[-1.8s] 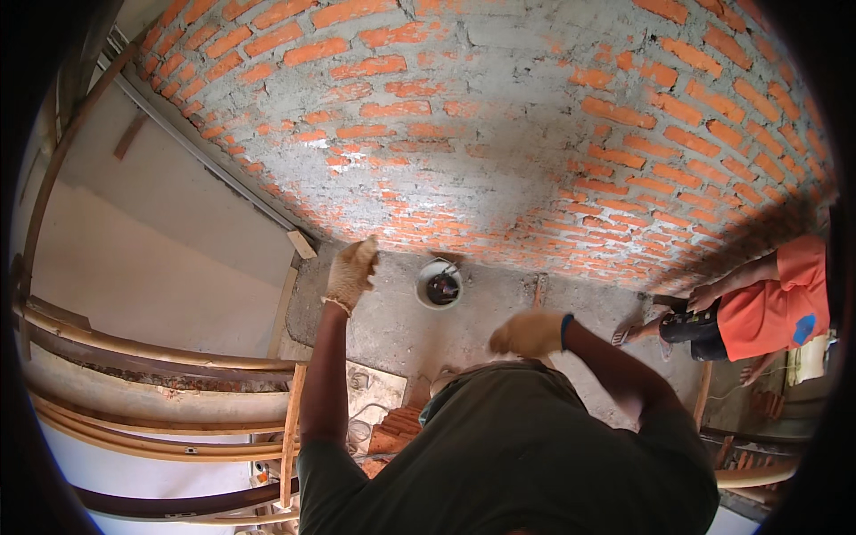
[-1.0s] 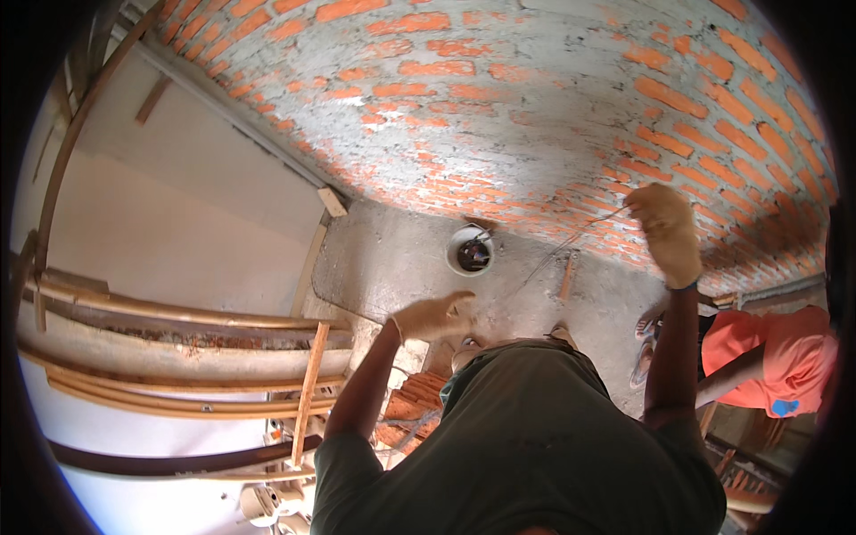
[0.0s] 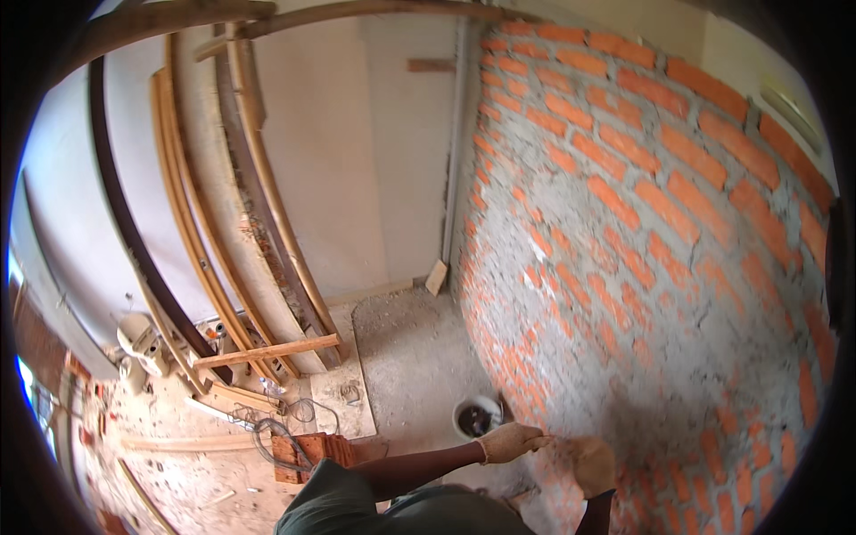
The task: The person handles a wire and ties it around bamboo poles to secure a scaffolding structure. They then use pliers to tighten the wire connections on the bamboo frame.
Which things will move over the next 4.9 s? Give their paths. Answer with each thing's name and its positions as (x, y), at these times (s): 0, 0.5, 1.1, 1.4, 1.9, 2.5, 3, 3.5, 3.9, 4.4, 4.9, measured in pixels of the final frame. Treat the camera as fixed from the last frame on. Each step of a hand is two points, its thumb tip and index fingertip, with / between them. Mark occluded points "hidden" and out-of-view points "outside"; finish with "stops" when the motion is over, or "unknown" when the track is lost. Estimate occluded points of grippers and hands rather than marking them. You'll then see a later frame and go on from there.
thin metal tie wire: (551, 439) (519, 429) (454, 376) (421, 347) (398, 360) (503, 402) (483, 390) (511, 403) (525, 397) (519, 381) (524, 394)
left hand: (547, 444)/(535, 450) (509, 423)/(502, 434) (460, 359)/(464, 371) (380, 284)/(397, 299) (322, 311)/(330, 318) (476, 384)/(468, 395) (469, 370)/(452, 375) (497, 372)/(476, 372) (509, 355)/(497, 357) (526, 332)/(517, 336) (523, 337)/(511, 342)
right hand: (565, 455)/(564, 452) (536, 451)/(531, 446) (583, 333)/(570, 333) (440, 378)/(444, 353) (469, 401)/(465, 401) (524, 424)/(525, 423) (527, 442)/(526, 439) (533, 460)/(535, 458) (544, 442)/(548, 443) (505, 435)/(509, 431) (518, 448)/(519, 447)

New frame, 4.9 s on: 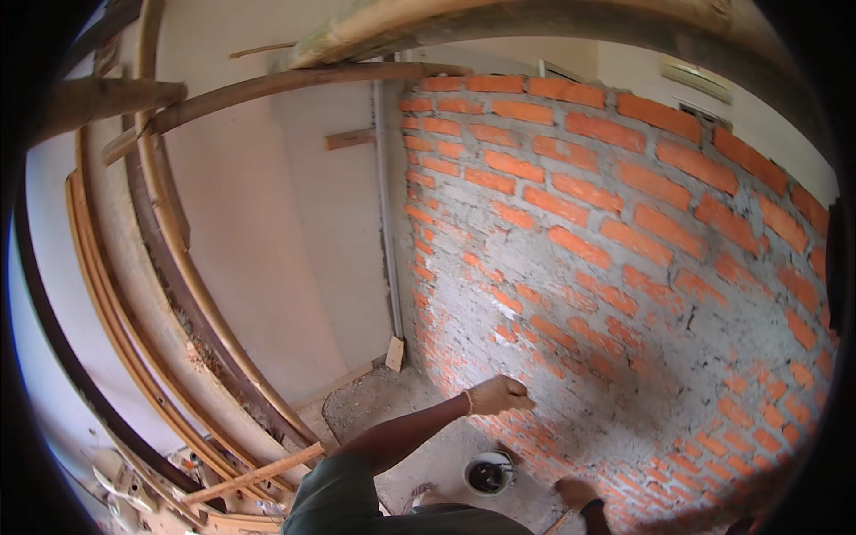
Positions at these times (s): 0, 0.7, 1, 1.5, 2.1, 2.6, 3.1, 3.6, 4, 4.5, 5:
thin metal tie wire: (546, 448) (474, 432) (493, 417) (511, 431) (511, 417) (498, 455) (510, 402) (450, 333) (427, 282) (408, 180) (306, 103)
left hand: (535, 403)/(522, 410) (446, 392)/(445, 398) (452, 394)/(451, 399) (476, 421)/(467, 422) (448, 399)/(444, 404) (467, 474)/(467, 468) (420, 439)/(417, 448) (360, 418)/(359, 425) (392, 396)/(390, 403) (331, 252)/(330, 248) (324, 166)/(343, 162)
right hand: (555, 492)/(554, 490) (534, 471)/(519, 472) (538, 456)/(543, 453) (564, 451)/(561, 454) (586, 489)/(580, 488) (572, 434)/(564, 441) (614, 343)/(606, 339) (520, 249)/(514, 252) (451, 208)/(451, 201) (414, 129)/(409, 132) (311, 121)/(316, 125)

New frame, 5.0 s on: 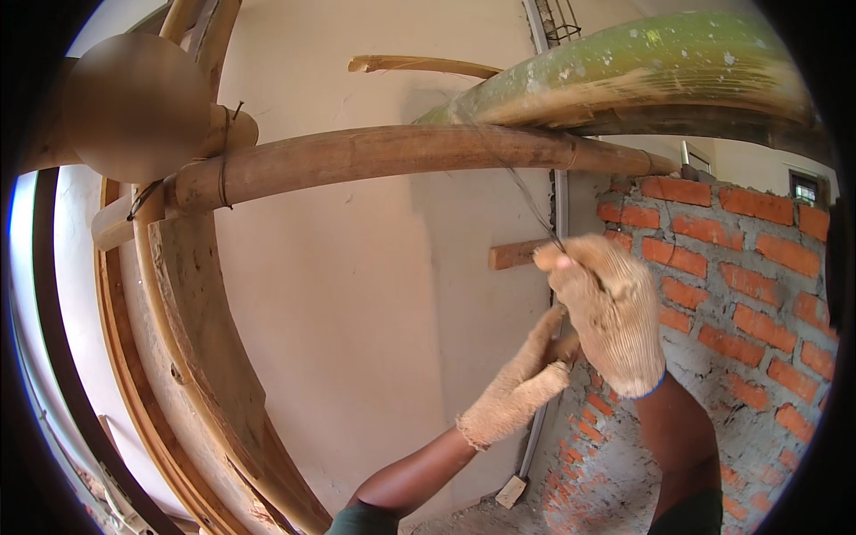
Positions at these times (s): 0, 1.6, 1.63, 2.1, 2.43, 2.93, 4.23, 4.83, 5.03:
thin metal tie wire: (535, 207) (429, 17) (428, 19) (376, 23) (329, 59) (402, 89) (488, 181) (499, 173) (491, 181)
left hand: (561, 357)/(570, 331) (395, 50)/(403, 28) (401, 48)/(409, 26) (417, 99)/(405, 85) (399, 143)/(423, 153) (522, 178)/(550, 177) (563, 219)/(576, 247) (529, 198)/(544, 212) (514, 201)/(527, 211)
right hand: (561, 262)/(551, 264) (520, 10)/outside (510, 3)/outside outside outside (519, 12)/(533, 22) (560, 149)/(555, 165) (564, 217)/(567, 206) (560, 221)/(559, 216)

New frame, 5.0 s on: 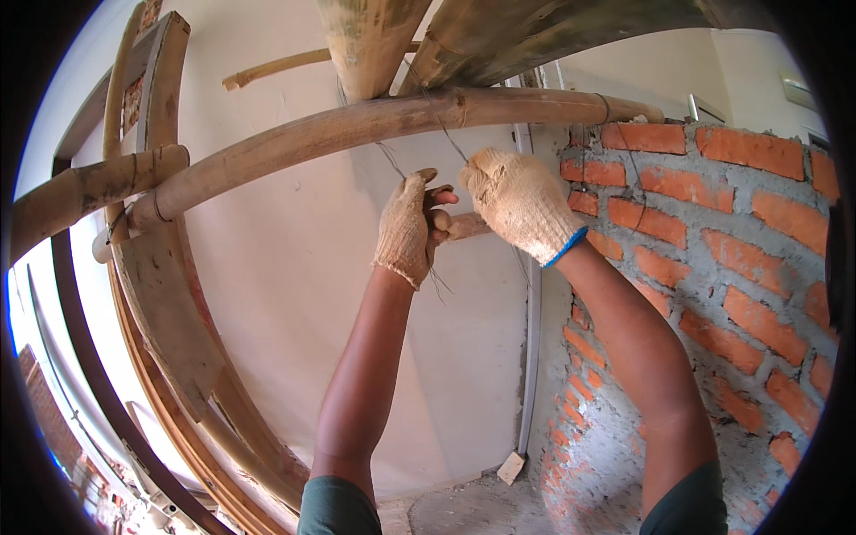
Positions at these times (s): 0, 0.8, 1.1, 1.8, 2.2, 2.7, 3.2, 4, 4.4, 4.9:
thin metal tie wire: (388, 155) (394, 165) (391, 156) (448, 147) (461, 168) (455, 146) (459, 129) (443, 118) (450, 117) (451, 99)
left hand: (418, 172)/(441, 179) (411, 177)/(434, 191) (412, 176)/(438, 198) (411, 160)/(446, 164) (406, 141)/(433, 146) (412, 130)/(434, 132) (419, 124)/(440, 118) (438, 148)/(460, 152) (431, 124)/(460, 135) (450, 109)/(467, 118)
right hand: (472, 187)/(475, 181) (494, 183)/(500, 190) (476, 184)/(485, 197) (472, 223)/(475, 215) (483, 215)/(492, 220) (557, 208)/(529, 229) (573, 221)/(531, 187) (531, 156)/(512, 157) (483, 111)/(482, 114) (474, 104)/(480, 94)

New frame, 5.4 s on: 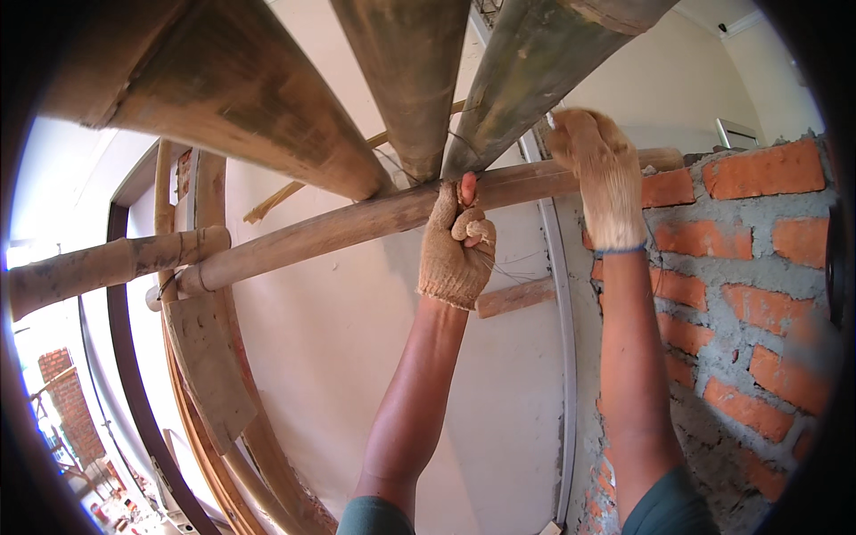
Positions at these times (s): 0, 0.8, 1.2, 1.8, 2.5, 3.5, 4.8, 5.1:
thin metal tie wire: (461, 147) (454, 142) (456, 143) (419, 175) (390, 251) (440, 148) (443, 141) (419, 180)
left hand: (442, 186)/(459, 184) (432, 186)/(450, 177) (431, 185)/(450, 178) (441, 197)/(477, 205) (418, 237)/(443, 236) (433, 154)/(445, 166) (441, 143)/(448, 157) (440, 178)/(476, 185)

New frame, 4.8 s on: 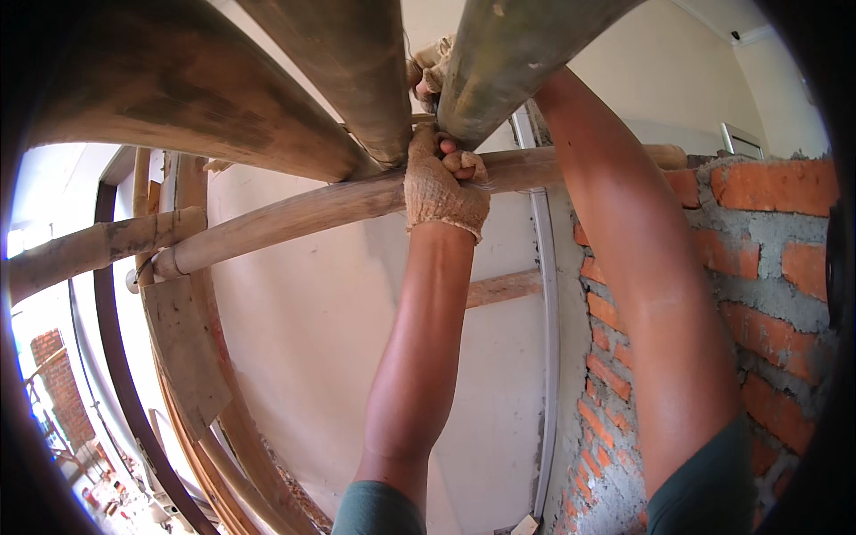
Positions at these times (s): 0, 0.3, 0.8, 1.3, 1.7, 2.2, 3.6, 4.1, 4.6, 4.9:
thin metal tie wire: (428, 120) (399, 162) (370, 241) (365, 236) (404, 214) (426, 214) (457, 206) (459, 204) (446, 212) (436, 219)
dark greenish-brown bamboo pole: (348, 70) (348, 70) hidden hidden hidden hidden (341, 52) stops
left hand: (427, 123)/(432, 138) (422, 160)/(462, 170) (403, 228)/(433, 241) (396, 229)/(413, 245) (431, 202)/(450, 216) (457, 201)/(479, 213) (485, 187)/(502, 188) (490, 193)/(507, 190) (489, 216)/(508, 221) (478, 224)/(500, 236)

